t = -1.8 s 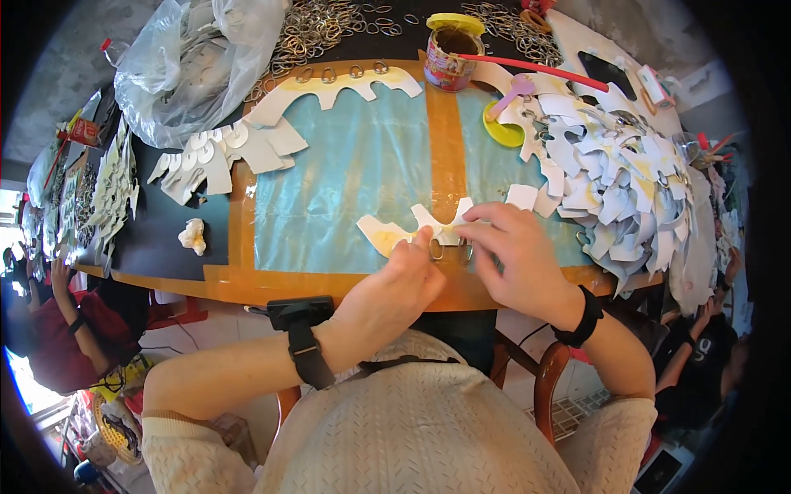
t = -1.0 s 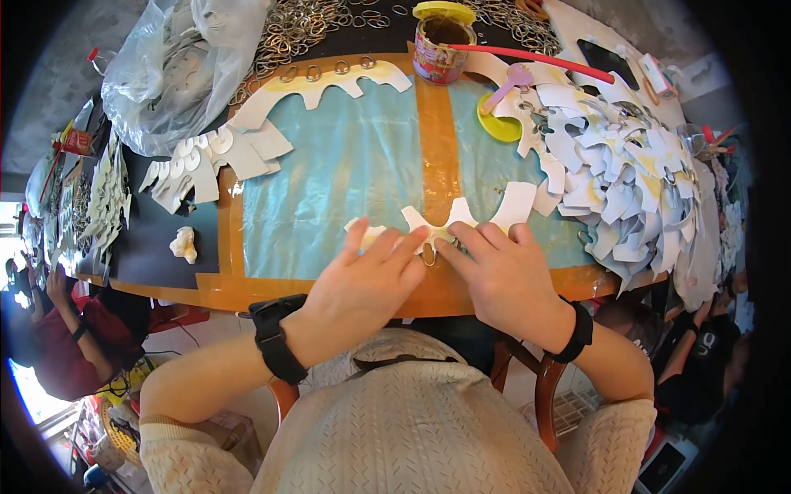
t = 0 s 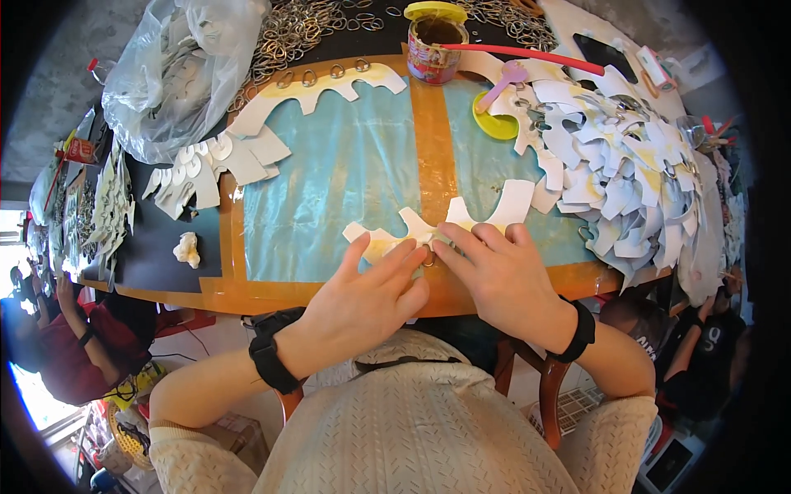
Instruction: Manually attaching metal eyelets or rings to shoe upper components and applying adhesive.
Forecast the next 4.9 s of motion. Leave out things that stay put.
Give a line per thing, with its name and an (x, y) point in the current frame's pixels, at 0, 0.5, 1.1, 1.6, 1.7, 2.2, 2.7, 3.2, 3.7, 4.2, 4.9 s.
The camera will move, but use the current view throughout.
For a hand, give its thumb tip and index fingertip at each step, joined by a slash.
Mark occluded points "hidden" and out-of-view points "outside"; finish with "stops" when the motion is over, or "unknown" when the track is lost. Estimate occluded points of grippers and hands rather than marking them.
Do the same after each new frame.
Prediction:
white notched shoe upper piece with metal rings: (439, 236) (435, 237) (455, 239) (450, 258) (445, 263) (448, 270) (447, 279) (442, 279) (436, 282) (443, 287) (438, 297)
left hand: (390, 297)/(417, 284) (402, 237)/(423, 204) (435, 254)/(423, 229) (436, 282)/(431, 236) (435, 289)/(432, 242) (440, 289)/(437, 253) (438, 297)/(425, 247) (431, 277)/(435, 243) (448, 297)/(429, 297) (451, 291)/(448, 296) (443, 287)/(449, 288)
right hand: (468, 273)/(453, 243) (479, 240)/(454, 230) (463, 313)/(461, 275) (459, 281)/(455, 269) (454, 283)/(451, 276) (451, 276)/(453, 276) (467, 266)/(466, 270) (462, 290)/(457, 280) (464, 290)/(460, 291) (475, 289)/(471, 297) (466, 295)/(464, 305)

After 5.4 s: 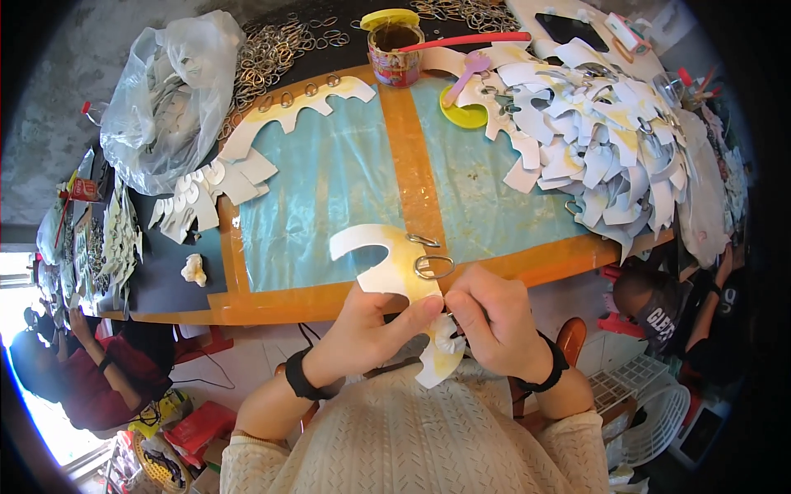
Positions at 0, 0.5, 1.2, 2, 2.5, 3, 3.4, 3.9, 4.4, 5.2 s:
white notched shoe upper piece with metal rings: (423, 291) (425, 301) (441, 295) (439, 290) (441, 293) (429, 297) (421, 285) (398, 217) stops
left hand: (434, 308)/(439, 297) (427, 294)/(439, 291) (441, 301)/(441, 295) (441, 309)/(434, 302) (428, 297)/(438, 298) (438, 305)/(439, 281) (431, 287)/(428, 264) (356, 301)/(358, 253) (358, 31)/(374, 2) (380, 60)/(388, 48)
right hand: (452, 294)/(457, 303) (448, 290)/(442, 314) (459, 275)/(450, 301) (465, 279)/(458, 298) (459, 300)/(451, 314) (450, 307)/(466, 311) (443, 302)/(454, 305) (428, 219)/(438, 216) (462, 91)/(466, 49) (459, 54)/(452, 44)

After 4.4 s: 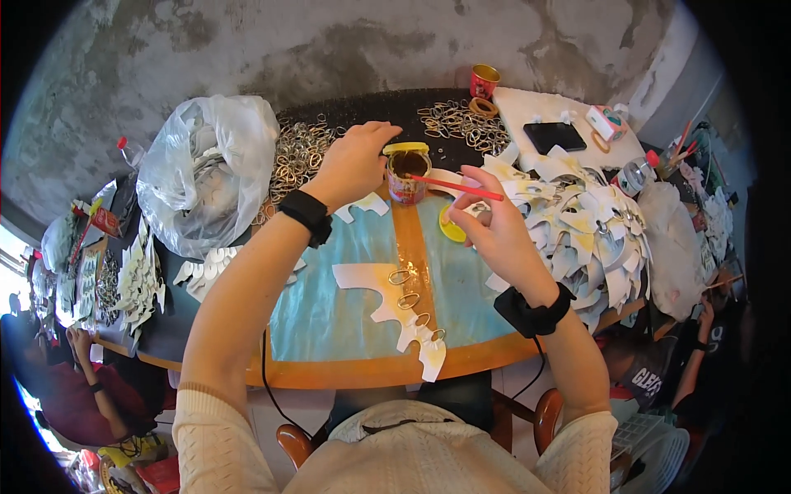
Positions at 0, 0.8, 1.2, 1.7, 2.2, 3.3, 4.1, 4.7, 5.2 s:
long red glue brush: (457, 186) (471, 181) (481, 184) (470, 210) (469, 225) stops
yellow glue jar lid: (405, 148) (411, 159) (410, 155) (412, 154) (411, 165) stops
left hand: (382, 154)/(396, 130) (397, 181)/(403, 173) (391, 168)/(396, 161) (394, 163)/(400, 156) (403, 193)/(410, 182) outside (391, 369)/(411, 350) (360, 335)/(357, 306) (383, 345)/(391, 329)
right hand: (457, 217)/(463, 180) (457, 188)/(453, 177) (469, 192)/(464, 181) (468, 222)/(459, 208) (476, 241)/(462, 225) (486, 350)/(477, 320) (455, 328)/(450, 312) (428, 319)/(431, 311) (425, 313)/(426, 310)

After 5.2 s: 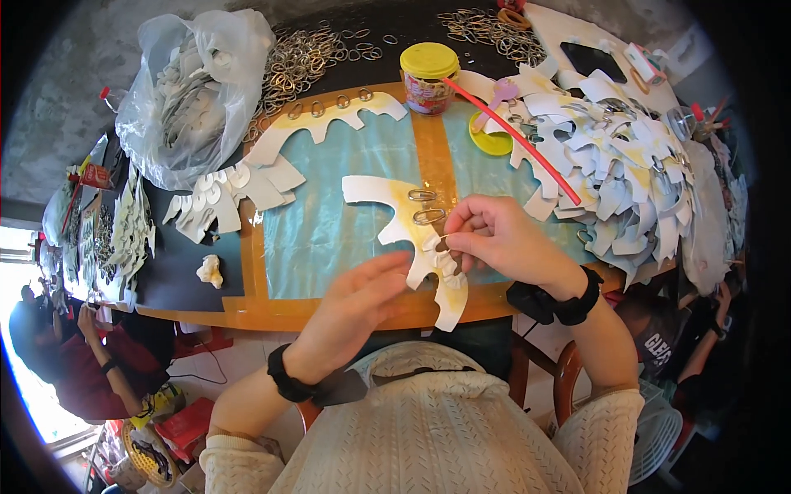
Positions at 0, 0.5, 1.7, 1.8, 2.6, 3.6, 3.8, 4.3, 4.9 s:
white notched shoe upper piece with metal rings: (419, 238) (422, 255) (450, 270) (451, 273) (435, 269) (468, 272) (464, 282) (455, 292) (451, 299)
left hand: (399, 280)/(409, 259) (422, 272)/(425, 275) (433, 349)/(443, 308) (420, 366)/(433, 325) (415, 250)/(416, 266) (365, 212)/(367, 217) (413, 250)/(430, 246) (436, 291)/(446, 291) (440, 311)/(457, 294)
right hand: (451, 241)/(452, 237) (454, 261)/(456, 255) (470, 257)/(461, 265) (473, 254)/(462, 258) (501, 231)/(487, 201) (481, 297)/(467, 289) (479, 297)/(464, 286) (467, 304)/(463, 291) (471, 305)/(468, 295)

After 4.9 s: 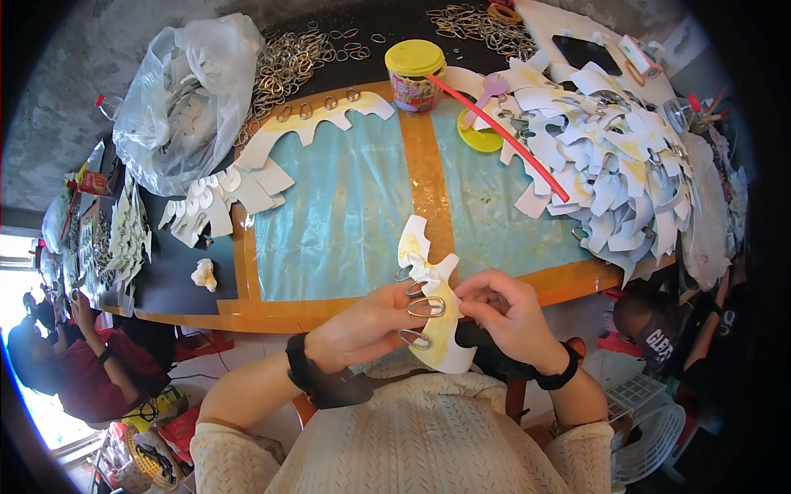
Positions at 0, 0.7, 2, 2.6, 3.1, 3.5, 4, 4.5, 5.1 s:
white notched shoe upper piece with metal rings: (441, 300) (440, 301) (431, 293) (417, 279) (418, 269) (439, 281) (428, 272) (435, 278) (442, 270)
left hand: (431, 312)/(449, 295) (429, 317)/(451, 304) (410, 307)/(386, 263) (405, 300)/(364, 242) (420, 306)/(408, 268) (422, 295)/(417, 253) (421, 303)/(406, 259) (424, 307)/(416, 265) (421, 304)/(411, 252)
right hand: (464, 305)/(460, 295) (465, 303)/(462, 293) (450, 282)/(447, 295) (456, 290)/(444, 284) (434, 295)/(445, 258) (440, 303)/(444, 290) (435, 302)/(444, 285) (442, 300)/(451, 296) (439, 295)/(451, 289)

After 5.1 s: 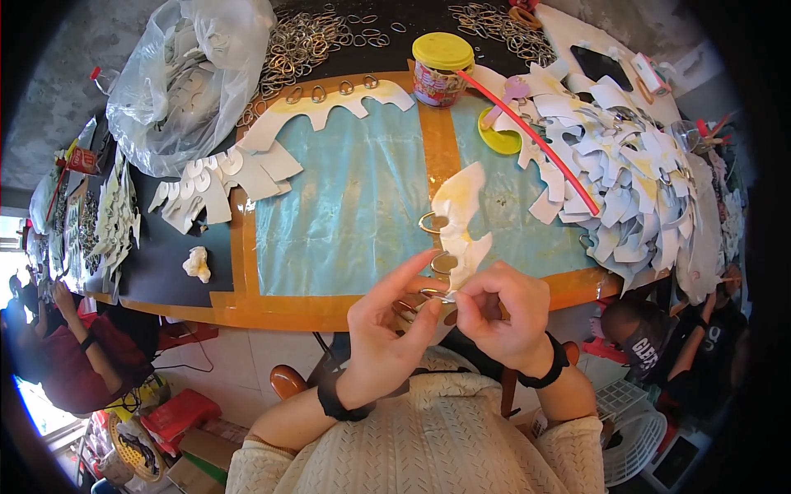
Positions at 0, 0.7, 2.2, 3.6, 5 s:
white notched shoe upper piece with metal rings: (460, 272) (458, 272) (460, 274) (463, 255) (467, 245)
left hand: (435, 305)/(427, 251) (438, 305)/(429, 247) (435, 291)/(438, 242) (441, 276)/(440, 269) (438, 292)/(442, 282)
right hand: (455, 297)/(469, 292) (456, 293)/(469, 287) (453, 290)/(479, 246) (470, 281)/(470, 262) (465, 287)/(470, 283)

